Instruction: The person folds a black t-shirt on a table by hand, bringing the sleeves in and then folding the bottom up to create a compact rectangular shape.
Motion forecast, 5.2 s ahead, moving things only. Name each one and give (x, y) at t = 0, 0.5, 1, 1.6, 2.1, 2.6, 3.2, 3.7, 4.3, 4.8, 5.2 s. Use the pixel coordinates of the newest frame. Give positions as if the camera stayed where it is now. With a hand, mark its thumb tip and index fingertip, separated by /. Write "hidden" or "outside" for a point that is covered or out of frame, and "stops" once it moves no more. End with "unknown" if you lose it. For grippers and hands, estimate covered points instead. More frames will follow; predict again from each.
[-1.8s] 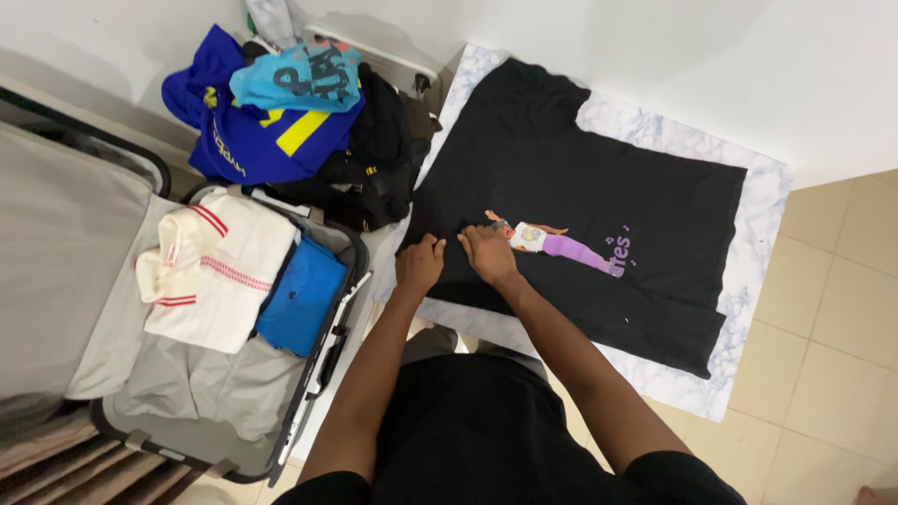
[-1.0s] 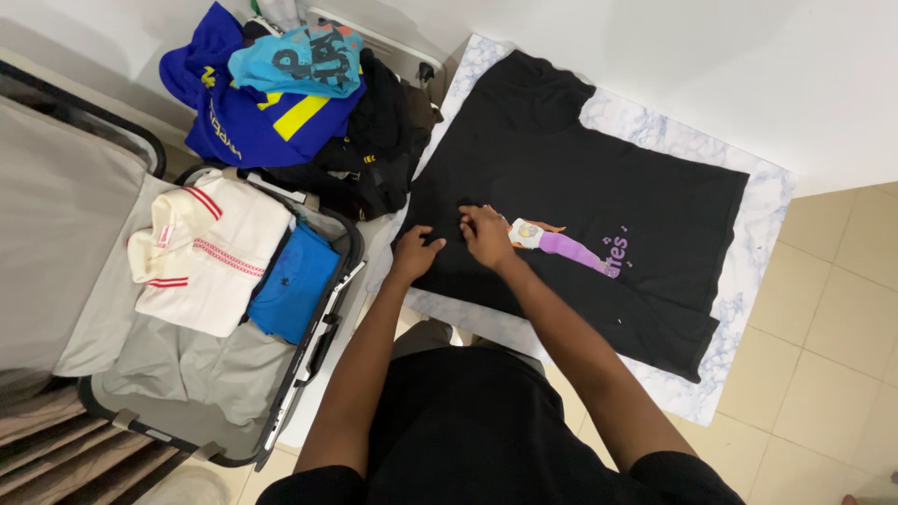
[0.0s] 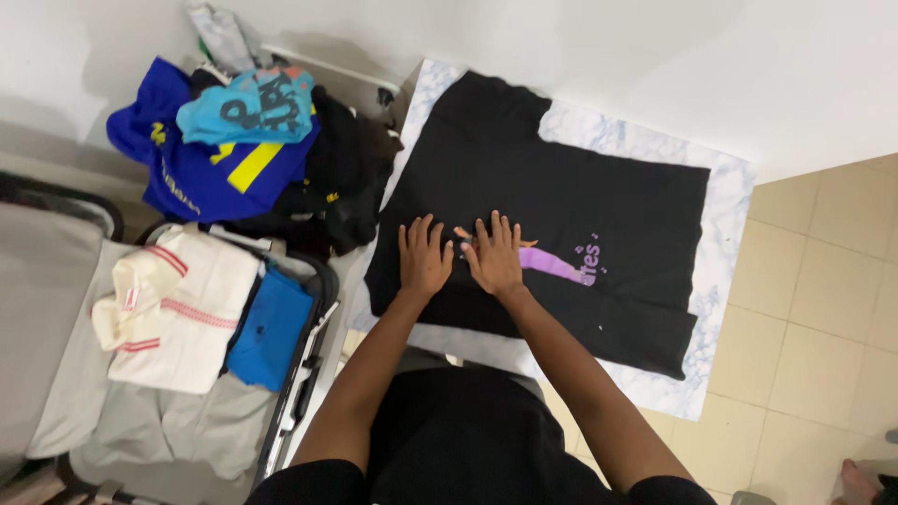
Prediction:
black t-shirt with purple print: (540, 231) (538, 237) (538, 237) (526, 243) (526, 254) (528, 253) (538, 263) (540, 257) (544, 264) (542, 256) (544, 256)
left hand: (448, 243)/(436, 223) (484, 166)/(480, 148) (501, 149)/(499, 138) (497, 112)/(494, 132) (506, 157)/(486, 136) (454, 154)/(453, 158) (450, 189)/(437, 211) (440, 197)/(422, 205) (449, 137)/(442, 139) (442, 128)/(437, 117) (449, 138)/(454, 123)
right hand: (464, 246)/(481, 220) (508, 172)/(529, 149) (519, 125)/(551, 112) (507, 168)/(506, 121) (500, 191)/(505, 183) (517, 181)/(518, 165) (530, 212)/(524, 205) (508, 195)/(511, 211) (535, 180)/(535, 184) (538, 174)/(553, 170) (532, 167)/(545, 151)

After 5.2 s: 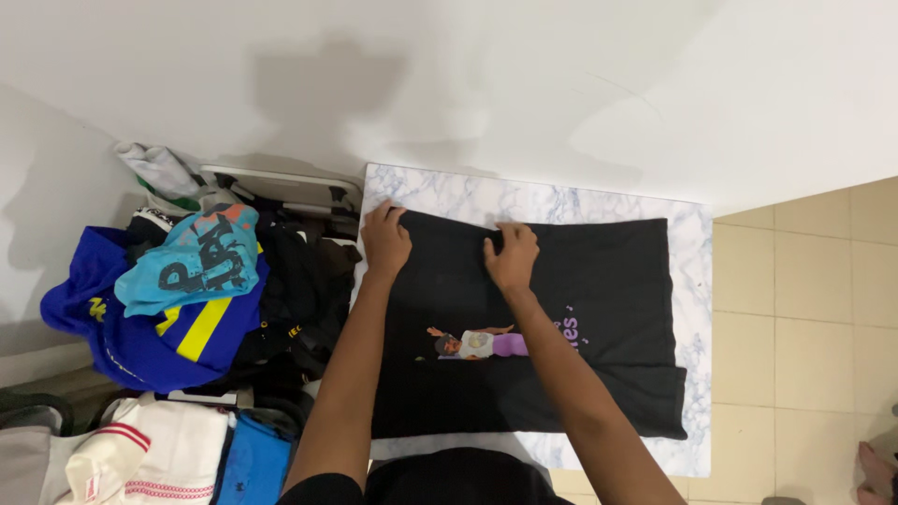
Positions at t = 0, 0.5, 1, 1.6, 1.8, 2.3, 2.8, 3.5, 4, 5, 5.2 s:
black t-shirt with purple print: (519, 330) (520, 327) (513, 346) (512, 362) (514, 367) (516, 370) (516, 375) (520, 382) (518, 378) (517, 388) (518, 391)
left hand: (400, 227)/(402, 211) (404, 229)/(404, 221) (393, 319)/(393, 311) (380, 347)/(383, 340) (377, 358)/(380, 351) (378, 372)/(382, 364) (423, 373)/(413, 351) (516, 370)/(516, 360) (547, 354)/(548, 351) (623, 392)/(630, 386) (613, 395)/(622, 387)
right hand: (489, 242)/(498, 224) (481, 246)/(481, 224) (472, 307)/(468, 288) (472, 342)/(468, 325) (469, 351)/(466, 336) (474, 362)/(470, 351) (497, 379)/(479, 348) (570, 352)/(568, 335) (616, 323)/(614, 320) (660, 384)/(665, 365) (652, 404)/(658, 378)

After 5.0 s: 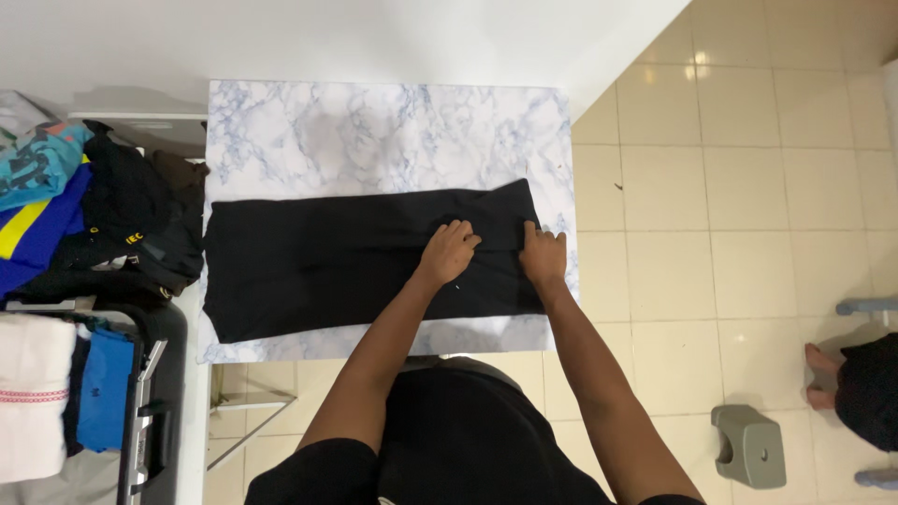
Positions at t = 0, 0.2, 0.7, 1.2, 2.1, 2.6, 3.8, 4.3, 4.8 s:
black t-shirt with purple print: (376, 260) (373, 259) (374, 259) (376, 257) (378, 250) (379, 250) (381, 252) (377, 251) (373, 235)
left hand: (471, 248)/(478, 241) (465, 254)/(473, 245) (462, 248)/(466, 240) (473, 229)/(473, 221) (465, 236)/(450, 203) (384, 249)/(374, 231) (353, 272)/(350, 254) (313, 262)/(292, 245) (302, 249)/(270, 226)
right hand: (527, 249)/(530, 229) (514, 264)/(516, 238) (477, 269)/(477, 232) (507, 209)/(521, 194) (461, 217)/(476, 190) (460, 212)/(480, 181) (398, 251)/(402, 237) (350, 259)/(363, 228) (329, 250)/(349, 209)

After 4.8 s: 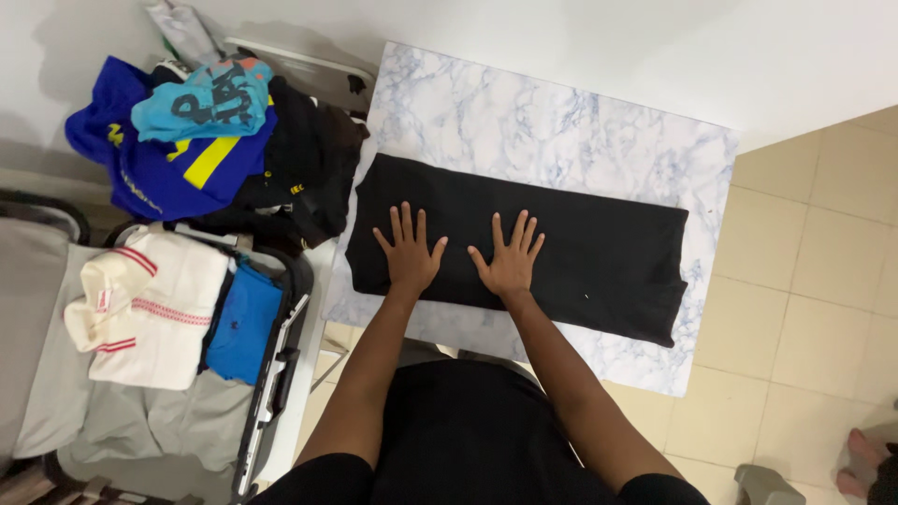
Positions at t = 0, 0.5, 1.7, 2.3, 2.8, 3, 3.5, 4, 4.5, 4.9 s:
black t-shirt with purple print: (516, 245) (521, 219) (487, 239) (489, 245) (501, 241) (500, 243) (500, 239) (487, 236) stops
left hand: (444, 241)/(420, 211) (454, 209)/(434, 180) (528, 276)/(515, 240) (609, 326)/(606, 287) (631, 351)/(640, 309) (634, 342)/(637, 316) (616, 295)/(607, 304) (574, 283)/(572, 287) (570, 303)/(557, 318) (586, 270)/(568, 265)
right hand: (471, 249)/(498, 214) (480, 220)/(511, 188) (542, 270)/(569, 244) (607, 292)/(626, 272) (641, 269)/(671, 259) (641, 267)/(664, 261) (651, 249)/(662, 244) (613, 227)/(631, 209) (603, 230)/(612, 222) (616, 248)/(639, 238)

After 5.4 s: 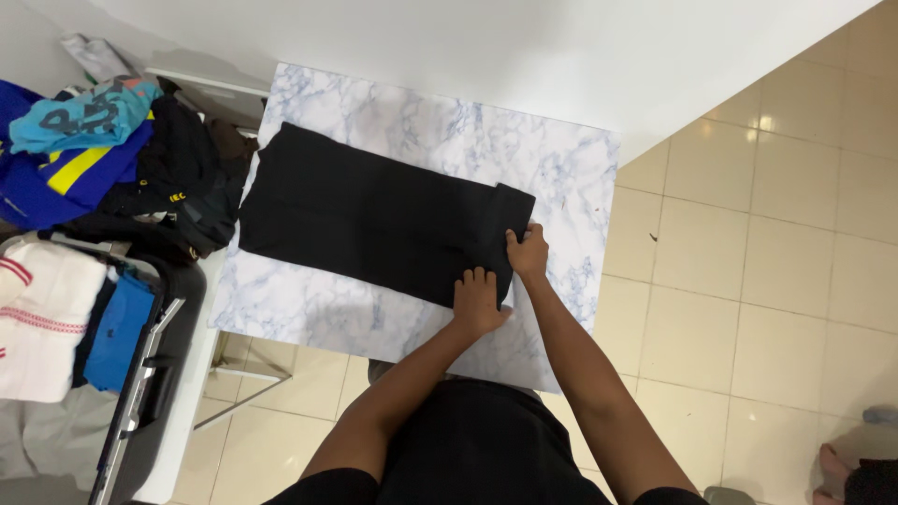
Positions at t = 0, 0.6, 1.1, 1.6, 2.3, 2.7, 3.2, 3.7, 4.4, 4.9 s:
black t-shirt with purple print: (386, 217) (395, 223) (371, 212) (371, 206) (382, 209) (375, 208) (375, 211) (373, 209) (370, 203) (367, 204)
left hand: (505, 313)/(489, 290) (511, 280)/(506, 273) (413, 251)/(412, 238) (415, 240)/(406, 227) (427, 243)/(427, 235) (412, 245)/(400, 226) (406, 237)/(396, 220) (394, 238)/(385, 220) (450, 269)/(428, 224) (433, 265)/(427, 232)
right hand: (510, 231)/(527, 226) (521, 217)/(531, 213) (417, 188)/(428, 176) (399, 186)/(427, 169) (425, 150)/(451, 136) (409, 202)/(423, 175) (393, 198)/(411, 179) (391, 185)/(413, 155) (448, 191)/(473, 165) (455, 187)/(469, 173)

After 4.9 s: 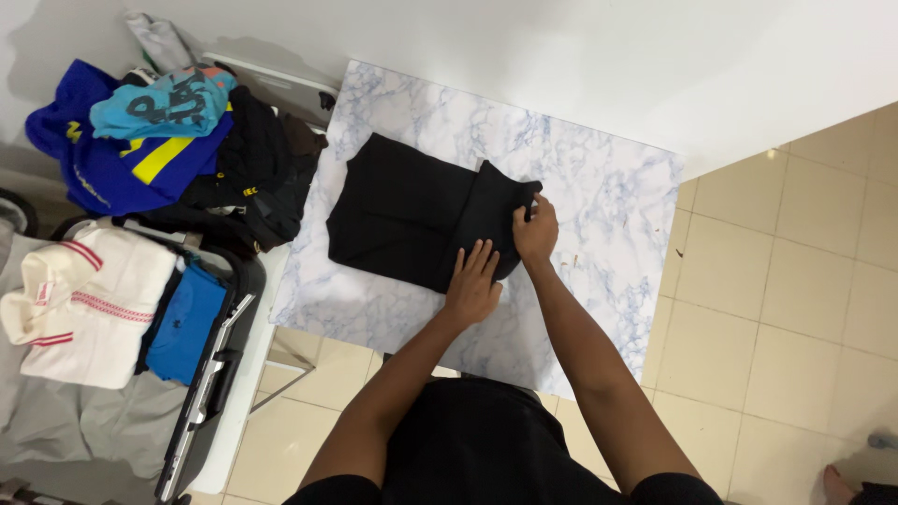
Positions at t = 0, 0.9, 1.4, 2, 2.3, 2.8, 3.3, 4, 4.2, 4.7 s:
black t-shirt with purple print: (432, 219) (397, 202) (398, 196) (403, 203) (402, 199) (408, 204) (411, 210) (406, 242) stops
left hand: (498, 284)/(492, 251) (363, 232)/(360, 218) (373, 234)/(362, 215) (397, 236)/(375, 202) (395, 237)/(374, 203) (403, 227)/(390, 192) (407, 233)/(395, 197) (426, 234)/(423, 206) (454, 201)/(449, 178) (455, 187)/(452, 191)
right hand: (521, 208)/(536, 195) (374, 155)/(384, 137) (371, 165)/(373, 147) (384, 185)/(399, 153) (385, 179)/(406, 146) (409, 197)/(429, 165) (420, 207)/(449, 178) (431, 236)/(455, 214) (426, 244)/(455, 220) (425, 244)/(450, 215)

